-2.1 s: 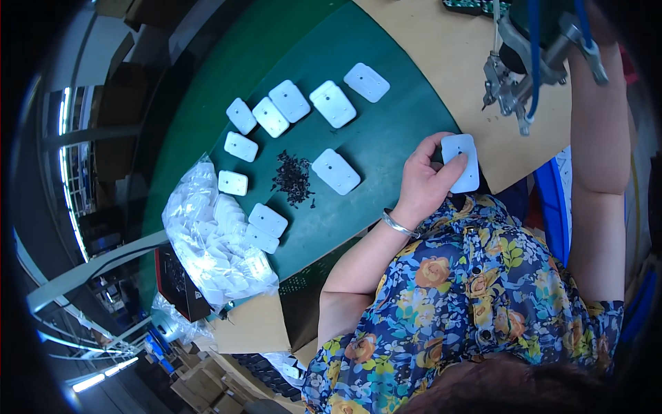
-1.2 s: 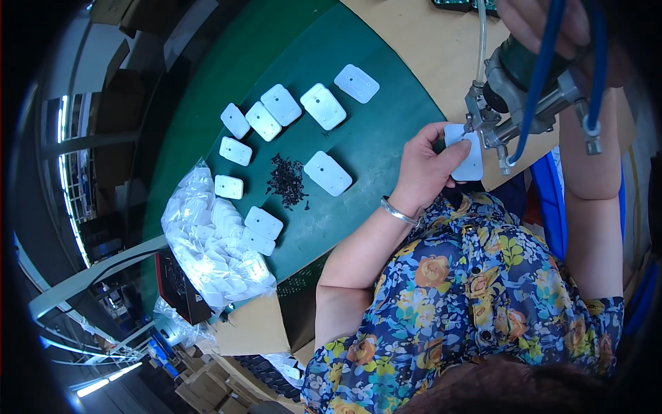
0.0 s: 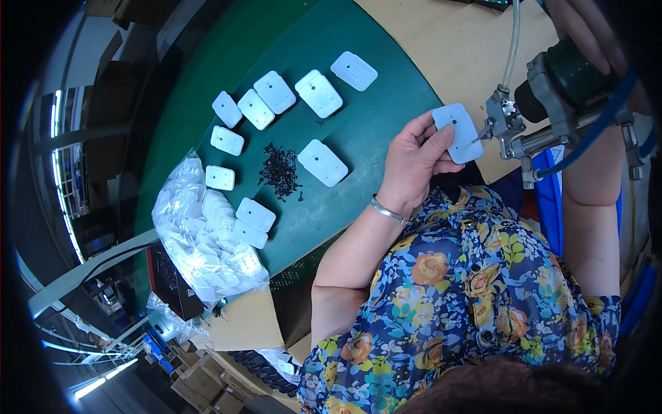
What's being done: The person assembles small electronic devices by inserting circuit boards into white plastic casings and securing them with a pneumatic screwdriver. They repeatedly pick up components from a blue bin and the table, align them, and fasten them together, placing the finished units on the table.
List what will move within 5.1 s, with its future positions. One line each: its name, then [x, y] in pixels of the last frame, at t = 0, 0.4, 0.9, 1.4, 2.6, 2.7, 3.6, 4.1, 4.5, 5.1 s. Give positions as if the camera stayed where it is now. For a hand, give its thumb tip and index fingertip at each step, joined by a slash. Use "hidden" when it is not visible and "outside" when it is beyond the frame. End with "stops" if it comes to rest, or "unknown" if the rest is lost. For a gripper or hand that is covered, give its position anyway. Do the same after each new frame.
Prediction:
green pneumatic screwdriver: [567, 83] [583, 74] [571, 88] [562, 103] hidden hidden hidden hidden hidden hidden
assembled device with white cover: [457, 134] [432, 136] [465, 138] [473, 145] [319, 36] stops
black housing with circuit board: hidden hidden hidden hidden outside outside [516, 211] [500, 201] [505, 204] [524, 185]
left hand: [448, 127]/[448, 113] [428, 136]/[419, 117] [458, 134]/[451, 117] [466, 140]/[459, 120] [294, 42]/[266, 29] [294, 61]/[270, 45] [509, 184]/[509, 200] [504, 180]/[499, 187] [509, 184]/[503, 188] [529, 161]/[521, 164]

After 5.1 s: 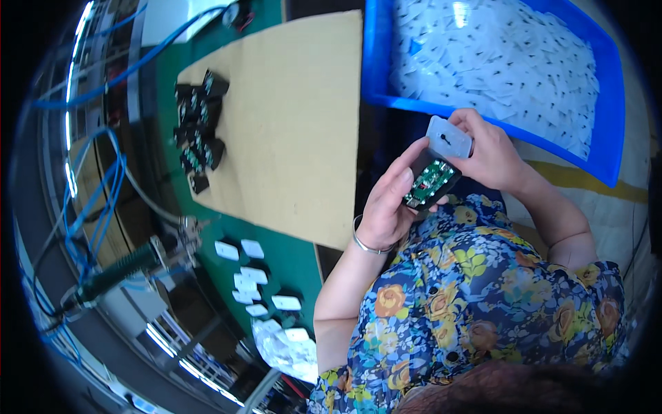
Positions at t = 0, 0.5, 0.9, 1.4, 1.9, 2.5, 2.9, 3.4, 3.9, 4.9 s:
green pneumatic screwdriver: [124, 269] [124, 269] [124, 269] [124, 269] [124, 269] [124, 269] [124, 269] [159, 264] [198, 345] [223, 301]
black housing with circuit board: [431, 184] [410, 207] [385, 208] [416, 180] [418, 177] [362, 189] hidden hidden hidden hidden
white plastic cover: [449, 138] [429, 169] [429, 177] [434, 155] [411, 174] [384, 197] [367, 220] [349, 231] [360, 219] [348, 217]
left hand: [406, 172]/[427, 144] [390, 199]/[405, 169] [379, 217]/[362, 178] [434, 184]/[395, 159] [438, 187]/[397, 161] [391, 215]/[348, 175] [368, 218]/[344, 193] [343, 231]/[326, 212] [352, 220]/[342, 203] [339, 216]/[328, 200]
right hand: [445, 159]/[454, 121] [438, 140]/[397, 151] [445, 119]/[396, 148] [478, 130]/[404, 115] [475, 157]/[404, 121] [398, 193]/[363, 152] [382, 225]/[348, 187] [110, 239]/[85, 189] [105, 279]/[110, 267] [141, 232]/[132, 201]

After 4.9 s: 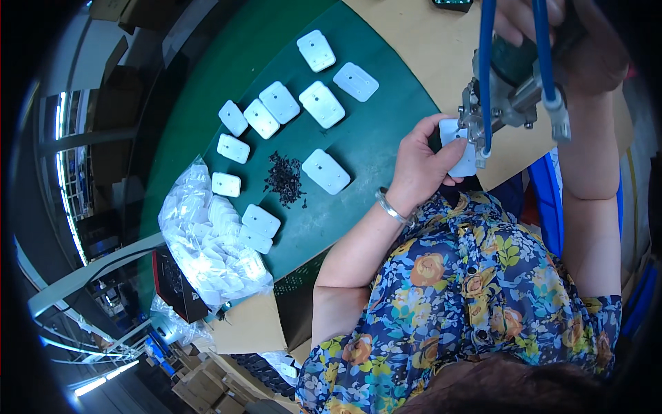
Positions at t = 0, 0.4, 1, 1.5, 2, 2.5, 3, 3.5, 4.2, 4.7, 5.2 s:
green pneumatic screwdriver: [514, 62] [555, 68] [548, 87] [564, 68] [548, 90] [542, 91] [572, 94] [547, 25] hidden hidden hidden
white plastic cover: [457, 148] [440, 144] [452, 142] [418, 144] [457, 142] [459, 141] [421, 139] [278, 92] [284, 67] stops
black housing with circuit board: hidden hidden hidden hidden hidden hidden hidden hidden outside outside [521, 174]
left hand: [459, 139]/[452, 122] [433, 141]/[433, 124] [445, 135]/[447, 120] [416, 139]/[411, 122] [450, 136]/[451, 121] [450, 137]/[451, 121] [413, 137]/[408, 120] [278, 88]/[256, 71] [248, 76]/[233, 71] [359, 174]/[362, 143] [483, 129]/[495, 161]
right hand: [573, 5]/outside [590, 23]/outside [587, 27]/outside [582, 34]/outside [585, 35]/outside [583, 38]/outside [577, 38]/outside unknown

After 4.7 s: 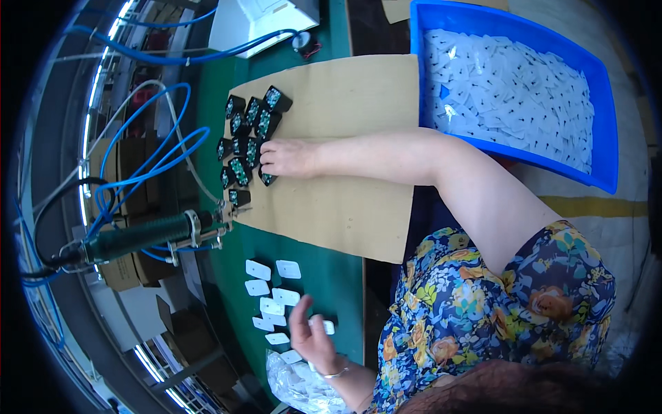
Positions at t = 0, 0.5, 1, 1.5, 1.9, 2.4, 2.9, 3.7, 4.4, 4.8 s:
black housing with circuit board: [267, 157] [389, 230] [433, 213] [433, 214] [430, 216] [419, 214] [344, 224] [356, 229] [328, 245] hidden
white plastic cover: hidden hidden hidden hidden [563, 131] [512, 141] [362, 212] [357, 206] [344, 246] [346, 258]
left hand: [315, 317]/[304, 301] [354, 222]/[393, 221] [417, 202]/[435, 192] [413, 203]/[430, 192] [409, 208]/[426, 196] [408, 216]/[409, 186] [367, 230]/[330, 215] [383, 239]/[336, 215] [351, 250]/[328, 230] [343, 257]/[328, 241]
right hand: [280, 171]/[270, 169] [408, 226]/[387, 218] [547, 140]/[564, 124] [553, 140]/[572, 133] [558, 138]/[571, 131] [511, 137]/[503, 126] [384, 199]/[351, 200] [384, 216]/[359, 206] [363, 254]/[339, 242] [261, 206]/[235, 175]

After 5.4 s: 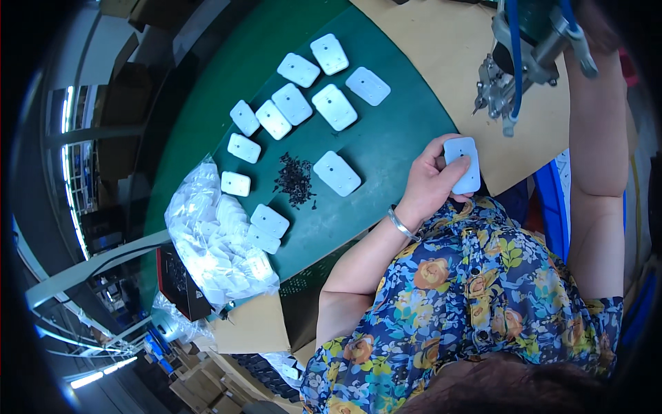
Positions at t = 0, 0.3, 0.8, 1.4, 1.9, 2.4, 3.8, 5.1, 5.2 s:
green pneumatic screwdriver: [533, 36] [540, 61] [533, 70] [551, 55] [552, 88] [542, 98] [555, 104] hidden hidden
white plastic cover: [462, 166] [468, 160] [468, 156] [435, 157] [457, 144] [457, 141] [471, 146] [414, 136] [421, 145]
left hand: [465, 158]/[463, 141] [471, 153]/[470, 139] [469, 147]/[470, 138] [440, 151]/[434, 134] [450, 137]/[456, 129] [448, 134]/[457, 128] [460, 139]/[463, 128] [423, 164]/[402, 131] [432, 173]/[417, 137]

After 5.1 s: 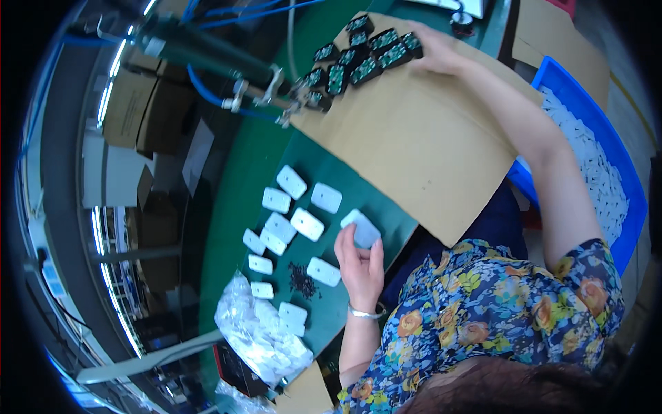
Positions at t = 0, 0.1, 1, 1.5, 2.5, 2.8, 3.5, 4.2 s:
white plastic cover: [360, 228] [362, 234] [340, 228] stops
black housing with circuit board: [412, 45] [403, 45] [469, 249] [464, 252] [451, 248] [463, 231] [457, 207] [449, 214]
white plastic cover: hidden hidden hidden hidden [479, 240] [490, 210] [470, 206] [464, 207]
left hand: [377, 244]/[352, 227] [381, 248]/[356, 230] [462, 227]/[475, 229] [455, 234]/[467, 223] [441, 235]/[461, 225] [448, 222]/[468, 205] [456, 227]/[455, 193] [451, 234]/[448, 201]
right hand: [409, 59]/[405, 25] [403, 61]/[400, 27] [504, 252]/[510, 204] [571, 177]/[591, 174] [487, 262]/[469, 214] [484, 230]/[485, 180] [488, 192]/[443, 182] [478, 194]/[435, 189]

